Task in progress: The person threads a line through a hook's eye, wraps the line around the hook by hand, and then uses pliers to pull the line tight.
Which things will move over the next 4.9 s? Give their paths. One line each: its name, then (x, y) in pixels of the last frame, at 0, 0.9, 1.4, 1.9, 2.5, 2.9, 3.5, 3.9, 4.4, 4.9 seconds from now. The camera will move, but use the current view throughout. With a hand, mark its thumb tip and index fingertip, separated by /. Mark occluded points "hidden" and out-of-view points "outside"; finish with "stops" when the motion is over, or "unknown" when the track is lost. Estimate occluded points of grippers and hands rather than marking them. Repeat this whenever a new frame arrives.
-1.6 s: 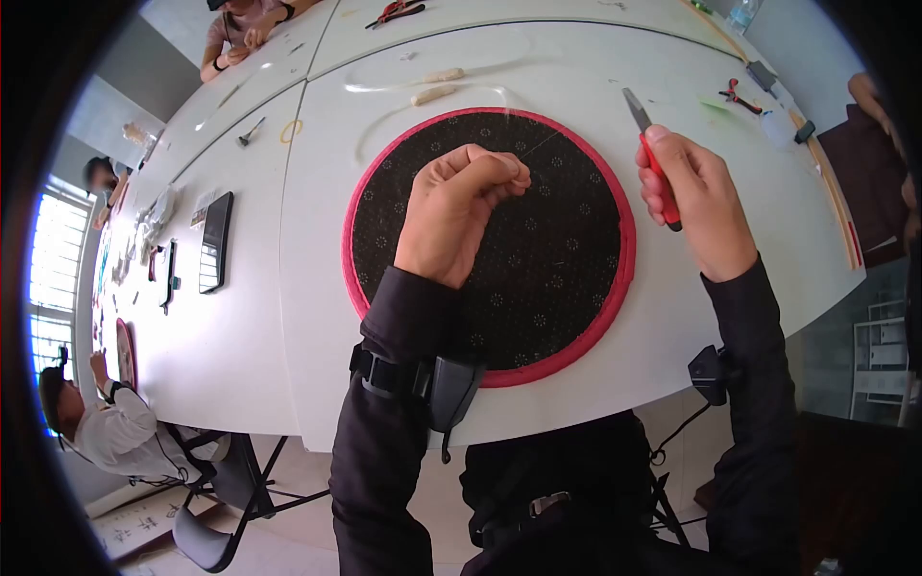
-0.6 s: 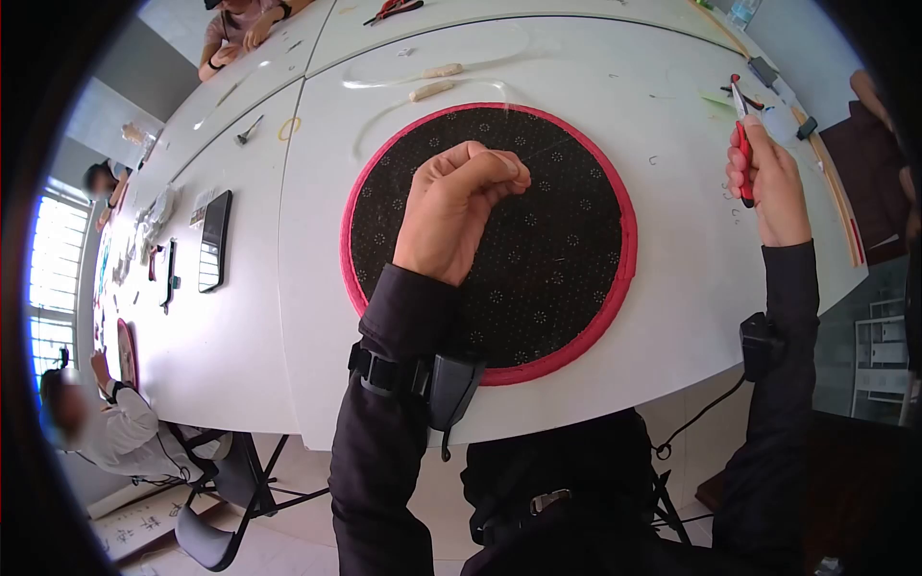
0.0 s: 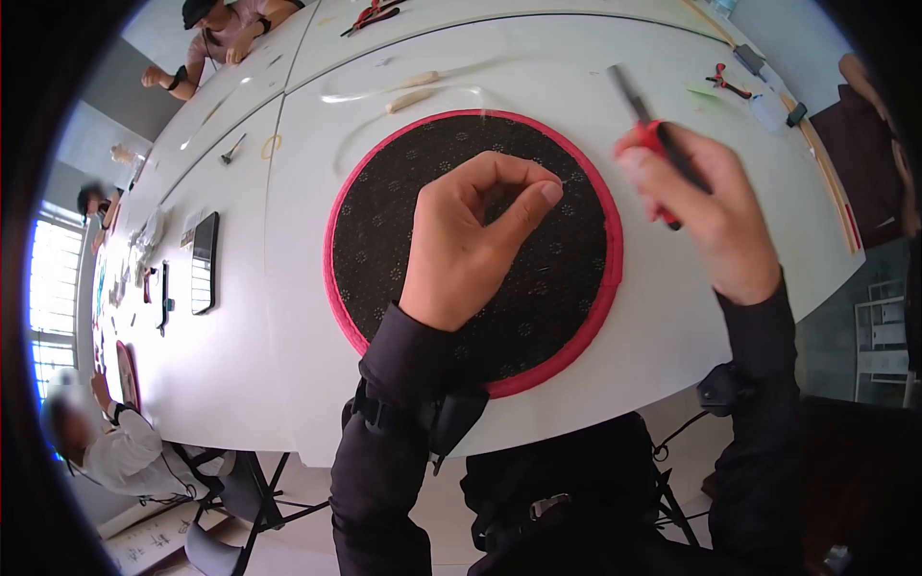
red and black flat-nose pliers: (651, 138) (595, 154) (584, 162) (582, 165) (588, 161) (631, 130) (567, 154) (572, 158) (576, 171) (559, 209)
small fishing hook with thin line: hidden (566, 187) (561, 190) (560, 192) (561, 191) (521, 156) (541, 159) (543, 160) hidden hidden
left hand: (549, 192)/(546, 187) (545, 199)/(546, 190) (542, 201)/(543, 190) (543, 203)/(541, 194) (544, 202)/(541, 194) (504, 165)/(514, 162) (531, 175)/(538, 167) (532, 171)/(534, 152) (523, 182)/(518, 174) (504, 167)/(495, 171)
right hand: (635, 147)/(624, 163) (580, 168)/(585, 197) (571, 177)/(575, 204) (569, 179)/(571, 208) (573, 176)/(581, 210) (610, 141)/(599, 159) (556, 158)/(549, 198) (573, 152)/(561, 184) (584, 151)/(559, 198) (555, 192)/(555, 254)

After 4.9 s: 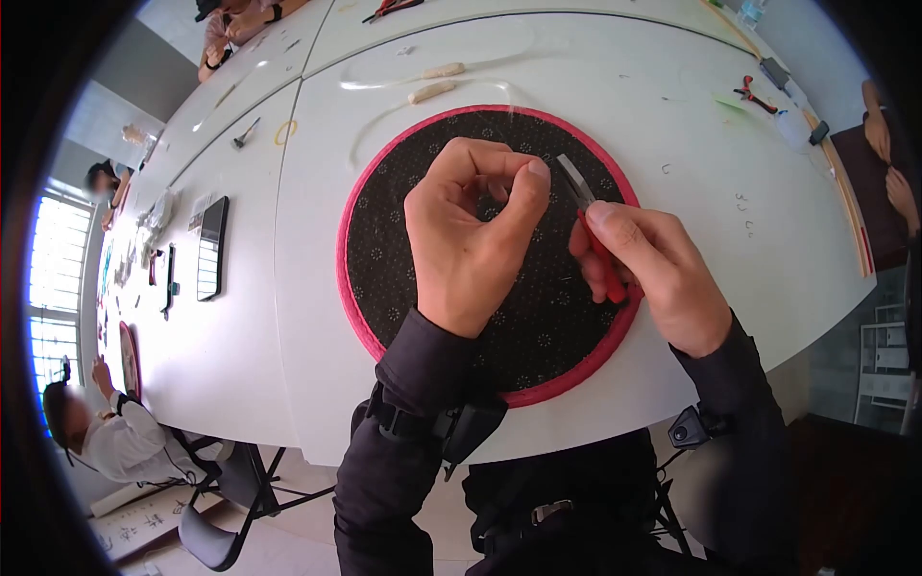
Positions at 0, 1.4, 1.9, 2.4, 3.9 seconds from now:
red and black flat-nose pliers: (595, 220) (624, 172) (633, 177) (633, 178) (628, 187)
left hand: (540, 171)/(530, 174) (568, 196)/(568, 203) (564, 191)/(573, 184) (580, 203)/(570, 191) (575, 198)/(569, 201)
right hand: (595, 203)/(586, 266) (597, 201)/(593, 189) (609, 194)/(613, 168) (609, 193)/(615, 163) (603, 192)/(611, 175)

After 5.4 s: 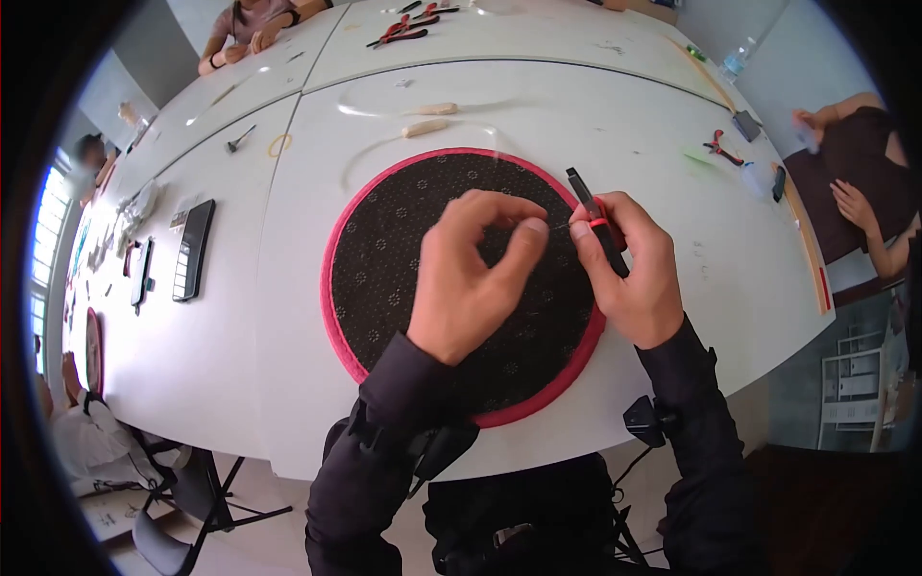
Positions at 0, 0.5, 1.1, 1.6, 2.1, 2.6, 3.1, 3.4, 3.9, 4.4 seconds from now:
red and black flat-nose pliers: (596, 220) (591, 227) (567, 252) (578, 235) (583, 202) (575, 219) (571, 225) (637, 204) (563, 249) (566, 246)
small fishing hook with thin line: (558, 226) hidden hidden hidden hidden hidden hidden (527, 206) stops
left hand: (534, 232)/(530, 220) (519, 224)/(515, 232) (511, 216)/(506, 224) (512, 217)/(512, 217) (540, 228)/(544, 225) (544, 239)/(549, 223) (538, 234)/(533, 226) (513, 215)/(503, 211) stops
right hand: (580, 232)/(587, 217) (569, 245)/(578, 224) (549, 261)/(573, 259) (558, 247)/(566, 260) (569, 207)/(551, 223) (575, 222)/(557, 242) (569, 221)/(545, 243) (638, 209)/(619, 214) (556, 249)/(558, 264) (558, 247)/(558, 258)

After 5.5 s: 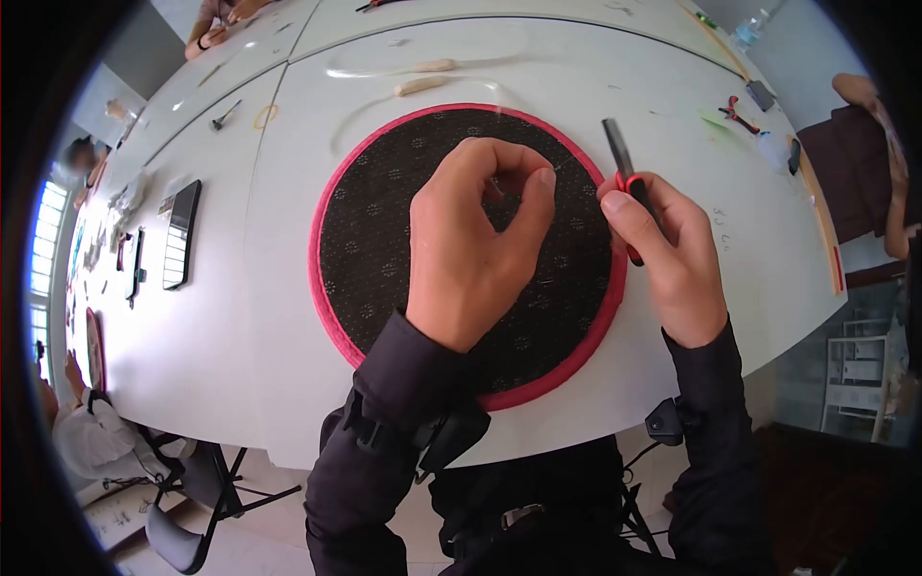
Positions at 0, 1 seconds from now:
left hand: (542, 182)/(531, 173) (574, 213)/(571, 205)

